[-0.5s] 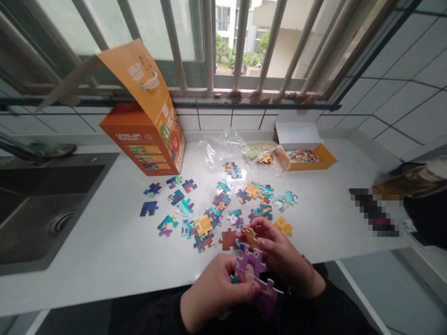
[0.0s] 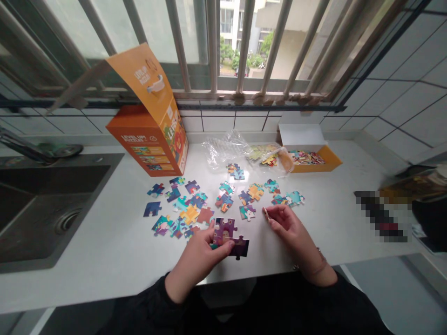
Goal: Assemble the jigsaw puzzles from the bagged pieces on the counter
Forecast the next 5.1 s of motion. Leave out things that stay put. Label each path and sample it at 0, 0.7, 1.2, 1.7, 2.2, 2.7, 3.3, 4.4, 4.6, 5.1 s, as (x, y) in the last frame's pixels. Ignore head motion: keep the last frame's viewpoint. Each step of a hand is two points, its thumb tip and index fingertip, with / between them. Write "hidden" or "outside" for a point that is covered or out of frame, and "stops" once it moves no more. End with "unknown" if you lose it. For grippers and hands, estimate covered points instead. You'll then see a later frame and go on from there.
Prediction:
purple joined puzzle section: (229, 238) (235, 249) (235, 246) (234, 244) (238, 244) (243, 242) (233, 245) hidden hidden (226, 251)
single purple puzzle piece: (266, 215) (250, 232) (243, 238) (242, 237) (245, 236) hidden hidden hidden hidden (239, 236)
brown puzzle piece: (205, 216) (205, 216) (205, 216) (205, 216) (205, 216) (205, 216) (205, 216) (203, 225) (207, 235) (274, 220)
blue and brown puzzle piece: (197, 238) (197, 238) (197, 238) (197, 238) (197, 238) (197, 238) (197, 238) (150, 266) (156, 254) (182, 253)
left hand: (236, 243)/(233, 247) (227, 253)/(218, 236) (234, 277)/(244, 257) (237, 278)/(246, 258) (233, 275)/(247, 256) (246, 259)/(252, 237) (243, 254)/(247, 236) (182, 258)/(187, 247) (177, 251)/(186, 241) (189, 251)/(198, 244)
right hand: (270, 219)/(271, 213) (256, 244)/(252, 239) (254, 248)/(246, 248) (253, 250)/(237, 244) (288, 232)/(279, 226) (296, 227)/(292, 223) (292, 225)/(290, 223) (209, 234)/(212, 223) (213, 243)/(215, 234) (279, 227)/(285, 221)

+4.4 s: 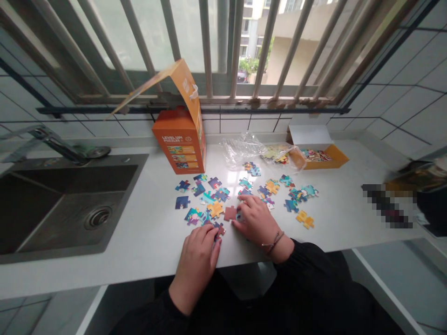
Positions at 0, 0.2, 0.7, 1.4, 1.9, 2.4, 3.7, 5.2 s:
brown puzzle piece: (230, 214) (235, 222) (292, 209) stops
blue and brown puzzle piece: (218, 230) (215, 223) (228, 224) (226, 221) (223, 218) (225, 220) (227, 220) (230, 229)
blue puzzle piece with orange patch: hidden hidden (247, 196) (248, 196) (238, 236) (235, 238) (238, 238) (242, 237)
left hand: (218, 240)/(220, 231) (212, 235)/(218, 226) (224, 234)/(229, 228) (222, 230)/(227, 225) (221, 228)/(225, 220) (220, 231)/(227, 226) (222, 232)/(229, 227) (222, 242)/(233, 236)
right hand: (236, 221)/(238, 212) (241, 228)/(242, 220) (297, 215)/(302, 210) (251, 201)/(250, 196) (244, 236)/(236, 225) (236, 249)/(235, 227) (246, 246)/(242, 244) (246, 250)/(240, 246)

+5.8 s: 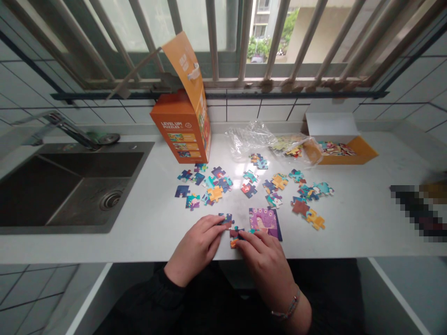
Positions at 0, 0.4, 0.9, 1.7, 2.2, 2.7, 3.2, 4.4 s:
purple joined puzzle section: (265, 223) (265, 223) (269, 213) (266, 212) (265, 215) (284, 215) stops
single purple puzzle piece: (270, 217) (270, 217) (274, 211) (272, 207) (279, 209) (287, 212) stops
blue and brown puzzle piece: (227, 221) (220, 215) (218, 219) stops
blue puzzle piece with orange patch: (237, 237) (238, 233) (236, 211) (237, 211) (237, 211) (237, 211) (240, 216) (236, 212)
orange and teal puzzle piece: (215, 194) (215, 194) (216, 193) (196, 226) (196, 227) (230, 249) (240, 233) (238, 228)
left hand: (219, 234)/(230, 228) (216, 227)/(222, 222) (217, 203)/(217, 194) (197, 213)/(198, 210) (194, 229)/(193, 222) (222, 261)/(230, 253) (234, 245)/(240, 239) (235, 239)/(241, 230)
right hand: (243, 250)/(235, 245) (243, 245)/(236, 240) (240, 223)/(233, 215) (263, 232)/(258, 215) (266, 227)/(259, 211) (252, 224)/(246, 211) (246, 221)/(242, 214) (245, 230)/(238, 219)

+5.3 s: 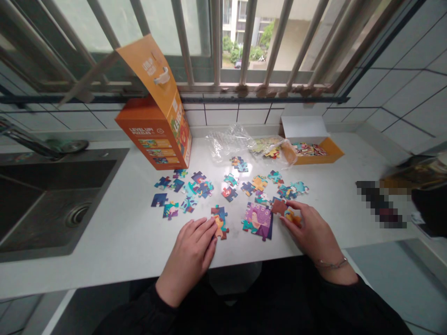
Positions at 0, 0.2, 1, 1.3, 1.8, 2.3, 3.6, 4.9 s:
brown puzzle piece: (279, 207) (265, 216) (229, 231) (217, 250) (216, 249) (216, 248) (207, 241) (208, 250)
blue puzzle piece with orange patch: (219, 215) (219, 215) (219, 215) (219, 215) (219, 215) (219, 215) (219, 215) (223, 226)
orange and teal puzzle piece: (220, 229) (220, 229) (220, 229) (220, 229) (220, 229) (220, 229) (220, 229) (224, 243)
left hand: (212, 240)/(221, 226) (212, 240)/(220, 226) (211, 242)/(217, 236) (203, 245)/(210, 239) (209, 256)/(209, 251) (214, 249)/(215, 243) (201, 242)/(201, 231) (202, 256)/(209, 252)
right hand: (283, 217)/(286, 204) (271, 225)/(272, 210) (240, 240)/(233, 239) (227, 259)/(222, 260) (222, 265)/(223, 260) (223, 266)/(218, 256) (215, 261)/(214, 246) (235, 259)/(223, 255)

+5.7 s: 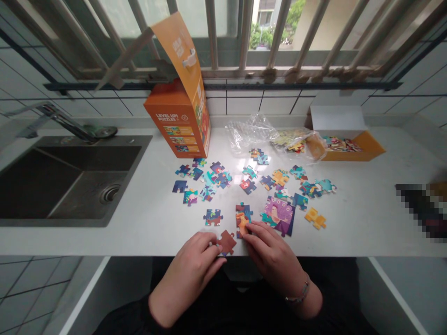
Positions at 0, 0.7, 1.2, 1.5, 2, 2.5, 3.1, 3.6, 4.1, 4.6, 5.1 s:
brown puzzle piece: (226, 243) (185, 222) (183, 218) stops
plain yellow puzzle piece: (316, 219) (316, 219) (316, 219) (316, 219) (315, 213) hidden hidden hidden (250, 219) hidden hidden
blue and brown puzzle piece: (213, 218) (213, 218) (220, 212) (223, 201) stops
green and yellow striped puzzle piece: (309, 189) (309, 189) (309, 189) (309, 189) (309, 189) (309, 189) (306, 179) (311, 184) (245, 235) (217, 232) (217, 231)
left hand: (222, 258)/(222, 259) (184, 245)/(181, 225) (215, 233)/(220, 218) (223, 224)/(224, 207) (222, 223)/(223, 211) (223, 222)/(223, 210) (222, 221)/(223, 211) (223, 221)/(223, 212) (251, 244)/(245, 221) (222, 233)/(221, 226) (222, 231)/(224, 223)
right hand: (252, 244)/(240, 234) (252, 244)/(241, 235) (245, 240)/(238, 219) (254, 238)/(247, 220) (317, 221)/(315, 217) (335, 201)/(328, 199) (301, 177)/(305, 178) (319, 179)/(315, 174) (257, 229)/(256, 228) (280, 183)/(279, 178) (302, 165)/(297, 166)

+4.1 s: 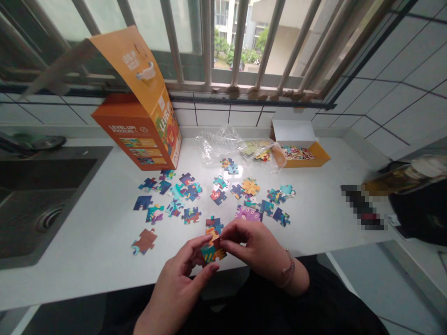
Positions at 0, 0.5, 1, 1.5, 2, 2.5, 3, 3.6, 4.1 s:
green and yellow striped puzzle piece: (210, 253) (182, 253) stops
yellow patterned puzzle piece: (251, 187) (249, 188) (246, 190) (244, 191) (239, 184) hidden hidden hidden hidden
light blue and orange puzzle piece: (230, 167) (230, 167) (230, 167) (230, 167) (230, 167) (225, 170) (225, 177) (225, 177) hidden
left hand: (214, 263)/(211, 237) (186, 254)/(187, 245) (188, 252)/(190, 242) (189, 251)/(190, 241) (187, 251)/(190, 243) stops
right hand: (220, 246)/(221, 244) (249, 193)/(248, 188) (267, 175)/(264, 176) (243, 197)/(242, 189) (233, 185)/(238, 185) (224, 175)/(227, 169) (235, 168)/(234, 167) (230, 165)/(230, 164) (212, 168)/(217, 162)

